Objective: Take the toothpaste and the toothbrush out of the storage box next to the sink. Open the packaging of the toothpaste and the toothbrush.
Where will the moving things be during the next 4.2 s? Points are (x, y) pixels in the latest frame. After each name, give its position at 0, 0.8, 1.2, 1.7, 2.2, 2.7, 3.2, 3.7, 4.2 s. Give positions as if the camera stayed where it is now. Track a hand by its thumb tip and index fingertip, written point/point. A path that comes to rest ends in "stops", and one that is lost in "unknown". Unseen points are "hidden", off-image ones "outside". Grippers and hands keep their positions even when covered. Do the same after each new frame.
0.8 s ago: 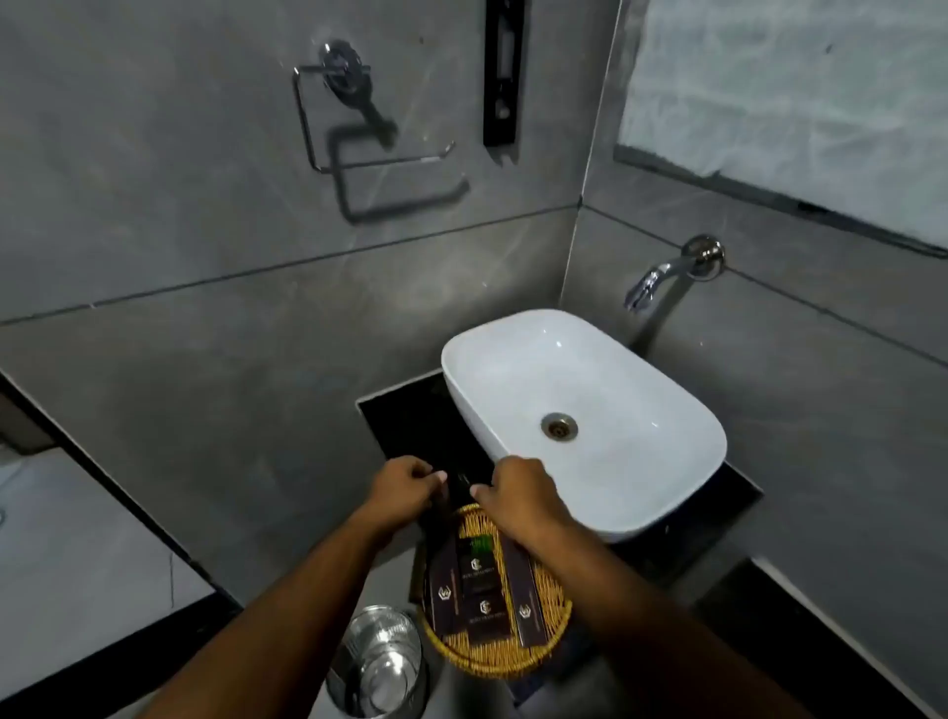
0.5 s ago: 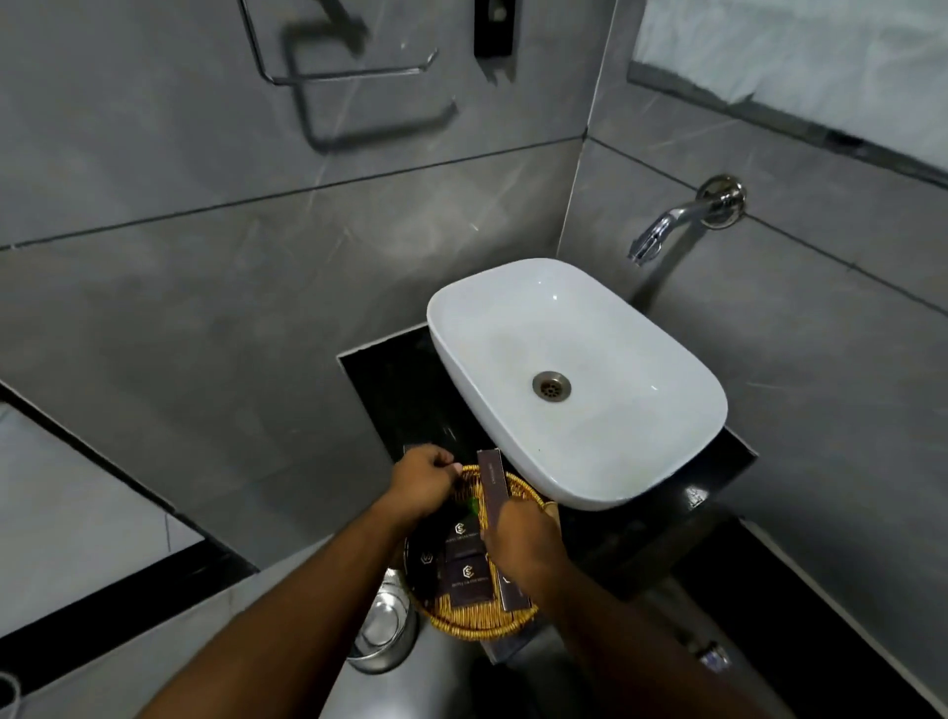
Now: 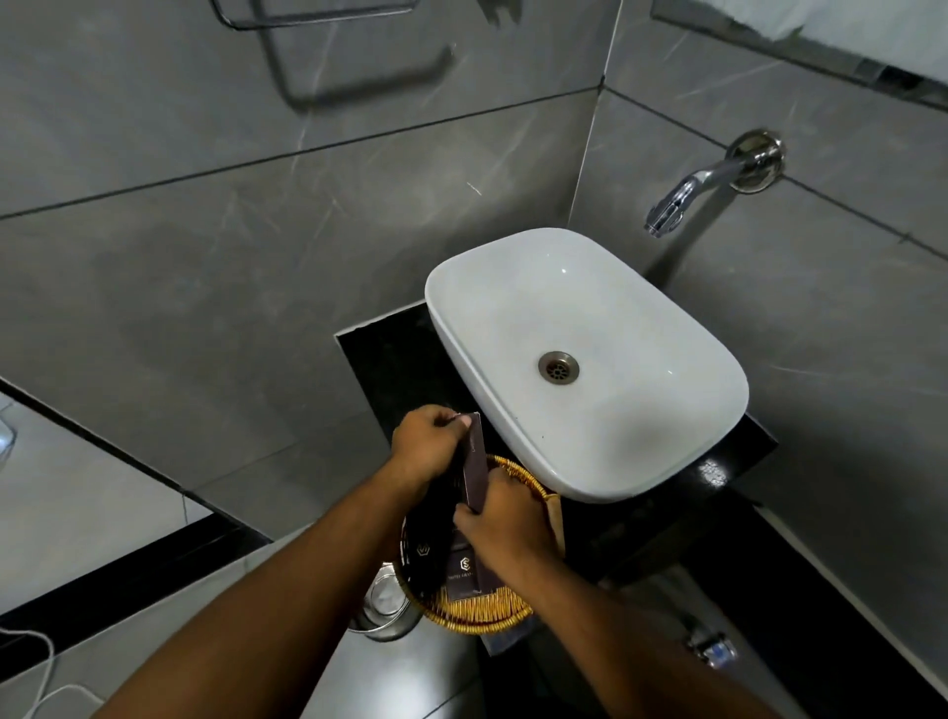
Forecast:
long dark brown cardboard packet: (477, 497) (425, 477) (414, 516) (384, 455) (369, 421) (334, 465) (279, 511) (334, 552) hidden
small red and blue toothpaste tube: hidden hidden hidden hidden (466, 477) (473, 452) (480, 458) (466, 474) (462, 485)
left hand: (468, 416)/(465, 425) (444, 415)/(435, 429) (443, 443)/(447, 445) (421, 457)/(413, 449) (417, 451)/(399, 435) (365, 461)/(366, 445) (293, 530)/(285, 510) (339, 556)/(326, 541) (401, 467)/(417, 449)
right hand: (459, 502)/(478, 488) (415, 481)/(441, 442) (425, 388)/(417, 343) (481, 412)/(470, 412) (454, 440)/(425, 446) (465, 434)/(460, 436) (476, 450)/(473, 446) (454, 478)/(479, 451) (454, 467)/(449, 461)

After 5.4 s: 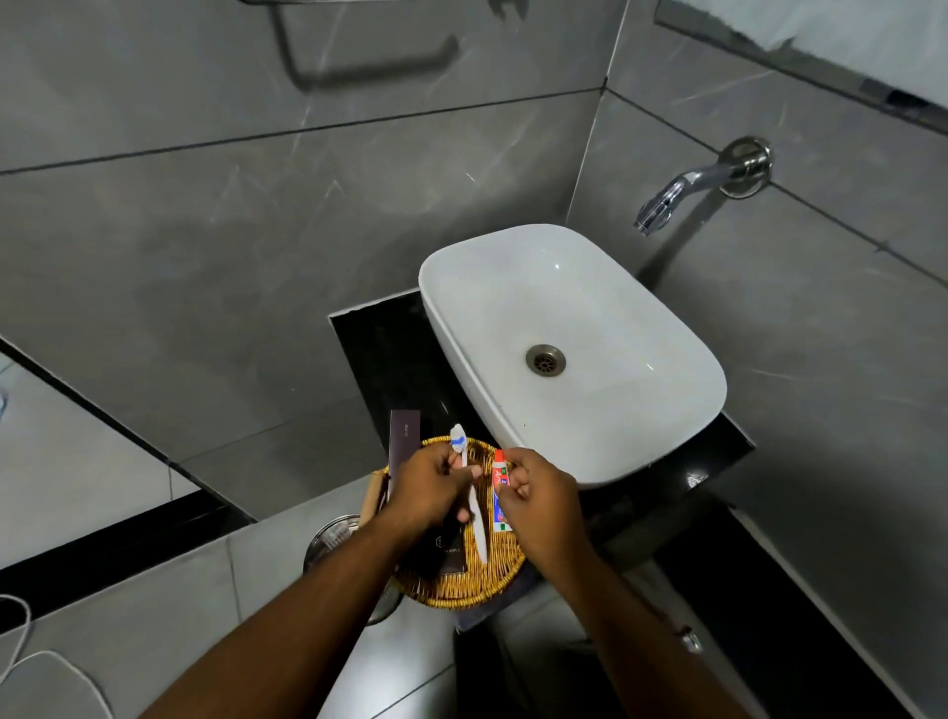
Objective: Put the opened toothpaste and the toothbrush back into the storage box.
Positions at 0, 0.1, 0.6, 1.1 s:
small red and blue toothpaste tube: (501, 491) (494, 497) (482, 512) (474, 510)
right hand: (504, 482)/(502, 452) (498, 487)/(497, 459) (483, 498)/(484, 487) (477, 492)/(479, 498)

